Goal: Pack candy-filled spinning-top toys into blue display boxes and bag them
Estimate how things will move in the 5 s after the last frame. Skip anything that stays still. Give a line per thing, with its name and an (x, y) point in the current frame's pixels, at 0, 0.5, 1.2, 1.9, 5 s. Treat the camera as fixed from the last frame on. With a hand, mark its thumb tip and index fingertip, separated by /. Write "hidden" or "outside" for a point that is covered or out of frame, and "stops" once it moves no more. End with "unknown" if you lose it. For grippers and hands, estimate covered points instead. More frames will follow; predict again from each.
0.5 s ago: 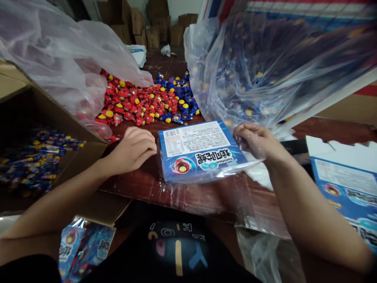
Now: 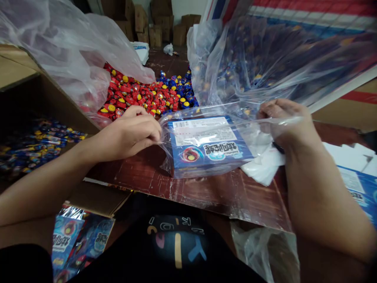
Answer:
filled blue display box: (207, 146) (197, 145) (196, 151) stops
clear plastic bag: (211, 141) (192, 143) (178, 144) (215, 145) (198, 129)
left hand: (160, 145)/(159, 147) (167, 135)/(175, 119) (161, 119)/(160, 76) unknown
right hand: (253, 109)/(257, 115) (231, 117)/(236, 98) (144, 124)/(169, 125) (166, 86)/(193, 104) (308, 167)/(311, 126)

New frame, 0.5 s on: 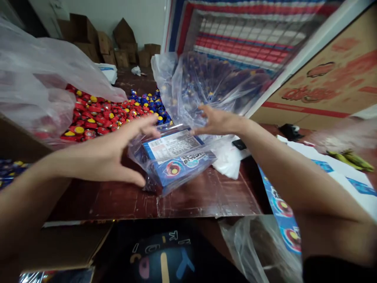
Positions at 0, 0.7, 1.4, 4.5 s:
clear plastic bag: (171, 157) (157, 163) (188, 159) (174, 143)
left hand: (146, 155)/(151, 139) (138, 141)/(132, 105) unknown
right hand: (198, 129)/(199, 113) (122, 149)/(146, 145) (139, 117)/(164, 129) (256, 161)/(250, 130)

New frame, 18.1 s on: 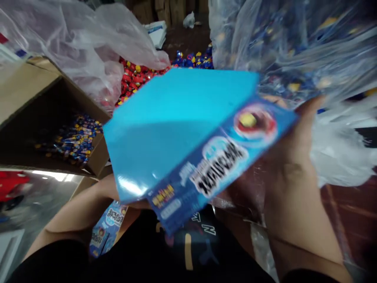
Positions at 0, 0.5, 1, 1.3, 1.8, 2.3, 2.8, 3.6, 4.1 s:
folding display box with turquoise flap: (197, 149) (173, 118) (160, 117) (157, 105) (164, 112) (160, 113) (169, 114) (157, 108) (157, 108)
red spinning-top toy: (130, 124) (130, 124) (130, 124) (130, 124) (130, 124) (130, 124) (130, 124) (131, 127) (140, 125)
blue and yellow candy tube: hidden hidden hidden hidden hidden hidden hidden (106, 132) (141, 138)
right hand: (292, 103)/(248, 112) (212, 148)/(217, 140) (198, 134)/(195, 133) (188, 124)/(193, 134) (185, 132)/(190, 122) (181, 126)/(176, 120) (172, 121)/(174, 113) (133, 132)/(131, 120) (144, 134)/(139, 120)

